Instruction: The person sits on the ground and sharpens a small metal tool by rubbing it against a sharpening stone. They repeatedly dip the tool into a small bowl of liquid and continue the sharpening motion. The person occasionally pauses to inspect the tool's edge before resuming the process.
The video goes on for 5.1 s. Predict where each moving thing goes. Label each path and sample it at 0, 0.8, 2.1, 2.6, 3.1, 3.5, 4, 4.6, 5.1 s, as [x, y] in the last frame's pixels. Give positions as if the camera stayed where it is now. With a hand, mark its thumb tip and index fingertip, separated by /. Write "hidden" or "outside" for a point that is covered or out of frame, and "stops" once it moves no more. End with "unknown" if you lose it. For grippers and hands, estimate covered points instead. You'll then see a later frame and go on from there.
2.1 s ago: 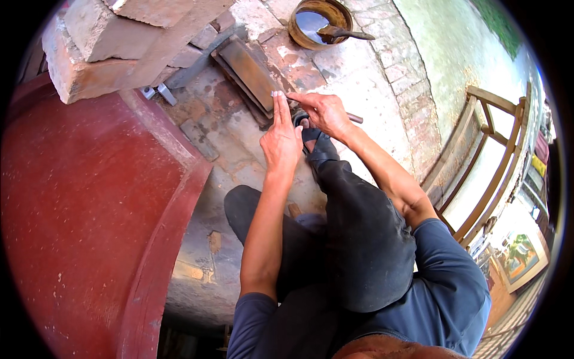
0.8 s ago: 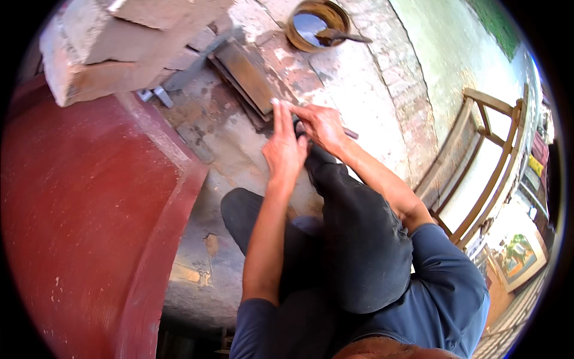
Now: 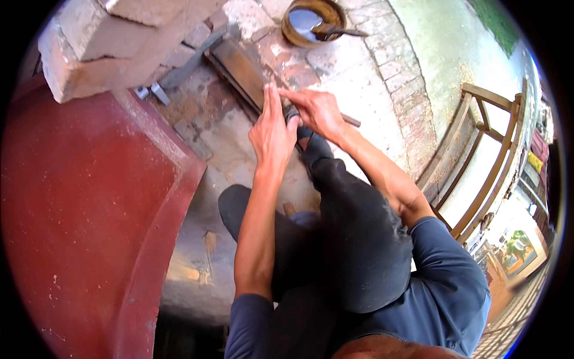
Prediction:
long chisel with reddish-brown wooden handle: [319, 106] [458, 276] [353, 275] [342, 272] [340, 274] [347, 260] [473, 267] [469, 233] [466, 236]
left hand: [294, 119]/[271, 86] [402, 275]/[415, 271] [336, 282]/[337, 277] [335, 279]/[337, 275] [331, 276]/[334, 270] [342, 278]/[344, 269] [423, 255]/[440, 247] [423, 223]/[432, 218] [420, 222]/[428, 215]
right hand: [301, 105]/[285, 87] [445, 255]/[454, 247] [425, 305]/[395, 305] [389, 307]/[383, 305] [387, 313]/[383, 309] [417, 286]/[408, 279] [480, 235]/[470, 235] [471, 223]/[466, 223] [465, 224]/[462, 229]

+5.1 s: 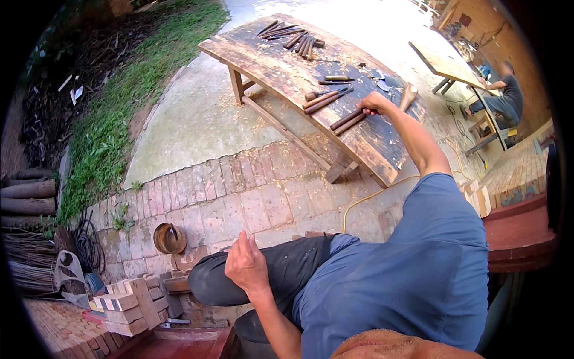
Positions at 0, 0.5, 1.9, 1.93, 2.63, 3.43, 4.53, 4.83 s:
flared steel chisel with short wooden handle: [333, 83] [330, 83] [234, 296] [235, 300] [242, 311] [191, 264] [201, 273] [204, 273]
left hand: [250, 239]/[242, 233] [251, 238]/[243, 233] [221, 298]/[222, 280] [223, 300]/[224, 283] [241, 306]/[242, 295] [223, 311]/[217, 311] [219, 275]/[199, 276] [220, 273]/[202, 275]
right hand: [356, 106]/[361, 109] [333, 85]/[333, 85] [255, 265]/[240, 260] [257, 265]/[242, 263] [259, 286]/[271, 294] [205, 257]/[195, 256] [213, 268]/[202, 271] [218, 269]/[205, 271]

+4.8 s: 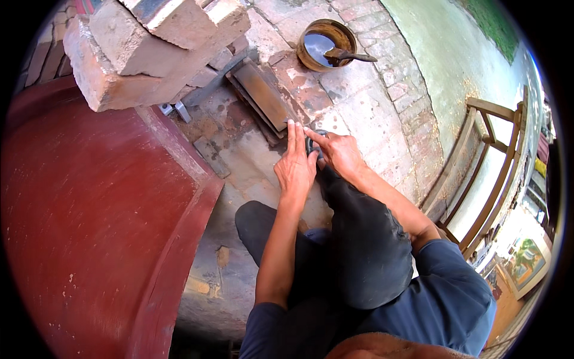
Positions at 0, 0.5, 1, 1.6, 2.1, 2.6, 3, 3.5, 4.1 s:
flared steel chisel with short wooden handle: [314, 137] [305, 129] [313, 140] [303, 119] [315, 132] [306, 119] [309, 127] [315, 134] [313, 131]
left hand: [313, 150]/[294, 121] [306, 148]/[286, 119] [310, 156]/[288, 125] [305, 140]/[283, 109] [312, 150]/[292, 117] [309, 147]/[288, 114] [310, 150]/[290, 116] [315, 154]/[292, 119] [313, 155]/[291, 118]
right hand: [320, 146]/[306, 126] [314, 145]/[298, 125] [318, 149]/[300, 128] [312, 134]/[297, 113] [318, 143]/[305, 120] [316, 139]/[300, 117] [317, 142]/[303, 120] stops

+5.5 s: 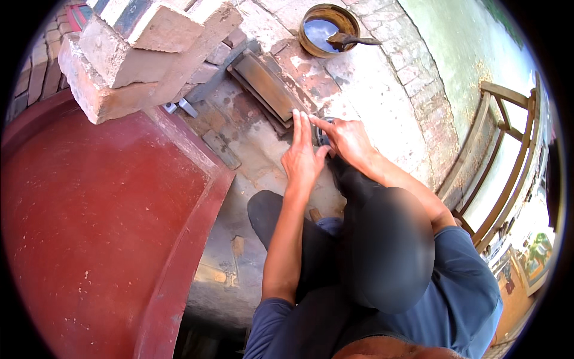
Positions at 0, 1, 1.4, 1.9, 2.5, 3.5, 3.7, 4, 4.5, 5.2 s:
flared steel chisel with short wooden handle: [322, 126] [320, 124] [320, 122] [311, 109] [316, 120] [317, 132] [319, 131] [317, 131] [318, 130] [316, 123]
brush with dark handle: [352, 40] [352, 40] [352, 40] [352, 40] [352, 40] [353, 36] [318, 62] [294, 79] [350, 45] [346, 45]
left hand: [321, 148]/[297, 111] [317, 138]/[295, 107] [319, 138]/[297, 106] [314, 135]/[290, 102] [317, 138]/[295, 109] [312, 134]/[297, 113] stops
right hand: [325, 133]/[310, 113] [324, 134]/[307, 114] [326, 134]/[308, 112] [320, 126]/[303, 106] [323, 134]/[308, 115] [362, 39]/[362, 37] [343, 56]/[336, 57] [321, 69]/[314, 74] [369, 46]/[363, 49] [321, 128]/[313, 117]

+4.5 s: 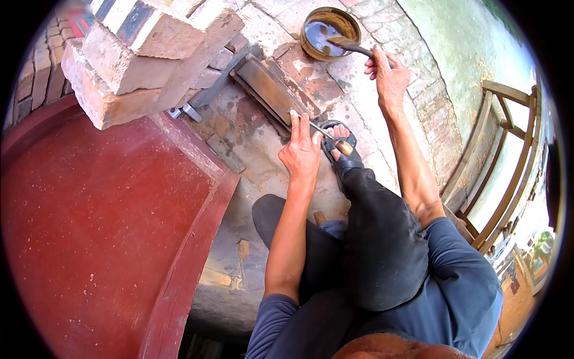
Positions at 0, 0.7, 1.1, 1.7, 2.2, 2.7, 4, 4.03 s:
flared steel chisel with short wooden handle: [324, 133] [322, 126] [321, 111] [317, 107] [305, 98] [324, 114] [323, 117] [328, 121]
left hand: [319, 135]/[305, 115] [320, 135]/[302, 111] [320, 133]/[300, 105] [322, 129]/[296, 97] [313, 122]/[287, 91] [325, 136]/[300, 102] [330, 141]/[302, 107] [332, 146]/[305, 113]
right hand: [375, 49]/[369, 52] [327, 131]/[319, 120] [328, 120]/[310, 102] [325, 116]/[306, 97] [319, 117]/[299, 96] [329, 122]/[311, 101] [335, 132]/[317, 111] [336, 132]/[318, 112]

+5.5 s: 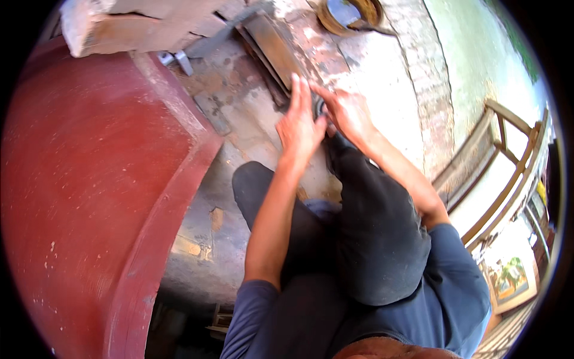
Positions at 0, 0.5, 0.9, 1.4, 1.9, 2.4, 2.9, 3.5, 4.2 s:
flared steel chisel with short wooden handle: [323, 94] [322, 91] [328, 97] [324, 90] [325, 92] [325, 93] [320, 88] [311, 86] [307, 84]
left hand: [325, 119]/[300, 78] [324, 119]/[301, 78] [326, 124]/[305, 83] [323, 115]/[303, 78] [323, 118]/[301, 77] [324, 123]/[304, 81] [320, 111]/[297, 72] [315, 111]/[289, 72] [309, 108]/[286, 70]
right hand: [330, 108]/[314, 84] [327, 106]/[311, 80] [331, 108]/[317, 86] [331, 108]/[316, 81] [331, 107]/[317, 81] [333, 109]/[319, 83] [328, 105]/[313, 81] [320, 99]/[304, 76] [316, 99]/[299, 75]

